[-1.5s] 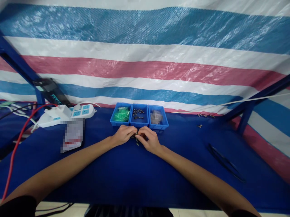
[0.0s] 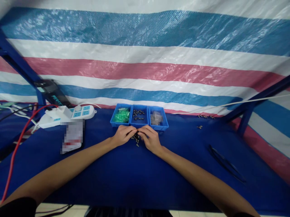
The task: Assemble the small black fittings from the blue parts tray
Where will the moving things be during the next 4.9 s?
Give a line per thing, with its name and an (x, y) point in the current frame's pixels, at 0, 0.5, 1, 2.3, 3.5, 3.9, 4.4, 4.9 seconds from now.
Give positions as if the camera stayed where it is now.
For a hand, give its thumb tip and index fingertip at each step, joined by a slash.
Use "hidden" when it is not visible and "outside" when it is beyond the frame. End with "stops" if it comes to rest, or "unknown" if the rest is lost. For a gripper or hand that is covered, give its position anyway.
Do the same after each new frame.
small black fitting: hidden hidden hidden hidden (136, 137) (138, 131) stops
right hand: (140, 133)/(136, 131) (141, 132)/(136, 129) (140, 132)/(137, 130) (146, 122)/(144, 109) (137, 138)/(139, 142) (140, 132)/(138, 130) stops

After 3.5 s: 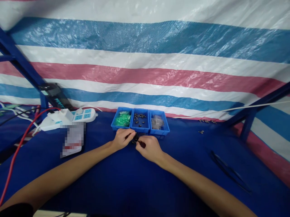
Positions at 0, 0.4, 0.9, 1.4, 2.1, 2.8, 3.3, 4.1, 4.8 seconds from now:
small black fitting: (137, 142) (139, 135) stops
right hand: (138, 142)/(139, 147) (141, 136)/(138, 134) (142, 136)/(141, 136) (141, 136)/(140, 135) (141, 136)/(138, 134) (142, 136)/(139, 137) (142, 137)/(139, 137) (142, 135)/(139, 134) (140, 137)/(138, 136)

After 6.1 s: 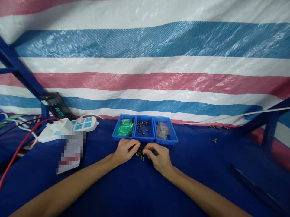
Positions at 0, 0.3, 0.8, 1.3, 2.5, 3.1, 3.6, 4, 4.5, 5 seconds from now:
left hand: (139, 144)/(139, 146) (139, 144)/(139, 146) (140, 144)/(140, 146) (140, 145)/(140, 146) (140, 145)/(140, 146) (140, 145)/(140, 147) (140, 147)/(140, 147) (140, 146)/(141, 145) (142, 146)/(142, 142) (143, 149)/(144, 144)
right hand: (144, 149)/(145, 151) (144, 148)/(146, 151) (146, 148)/(145, 147) (147, 148)/(144, 150) (151, 147)/(143, 144) (150, 148)/(145, 149) (148, 148)/(144, 143) (149, 148)/(144, 143) (148, 146)/(145, 144) (147, 146)/(145, 148)

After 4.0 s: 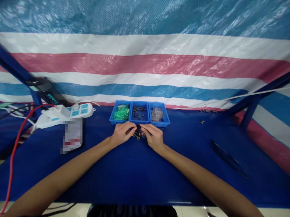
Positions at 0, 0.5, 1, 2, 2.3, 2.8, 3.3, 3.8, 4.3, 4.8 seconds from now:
left hand: (136, 128)/(136, 127) (137, 127)/(137, 125) (139, 130)/(139, 126) (136, 127)/(138, 124) (136, 127)/(139, 125) (134, 127)/(136, 126) (133, 128)/(132, 132) (138, 128)/(136, 127) (134, 125)/(139, 118) (133, 127)/(137, 123)
right hand: (143, 129)/(139, 125) (143, 128)/(140, 126) (142, 127)/(140, 130) (143, 126)/(143, 132) (142, 127)/(142, 132) (142, 127)/(142, 132) (142, 127)/(141, 132) (141, 127)/(141, 132) (141, 127)/(141, 132) (141, 128)/(139, 128)

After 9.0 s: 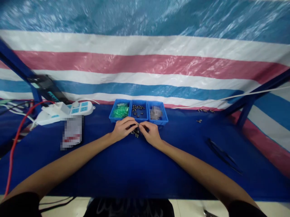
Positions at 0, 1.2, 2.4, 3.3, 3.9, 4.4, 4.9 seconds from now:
right hand: (139, 127)/(138, 130) (139, 128)/(138, 126) (138, 131)/(138, 134) (141, 128)/(143, 135) (139, 131)/(139, 136) (139, 131)/(141, 137) (140, 129)/(139, 126)

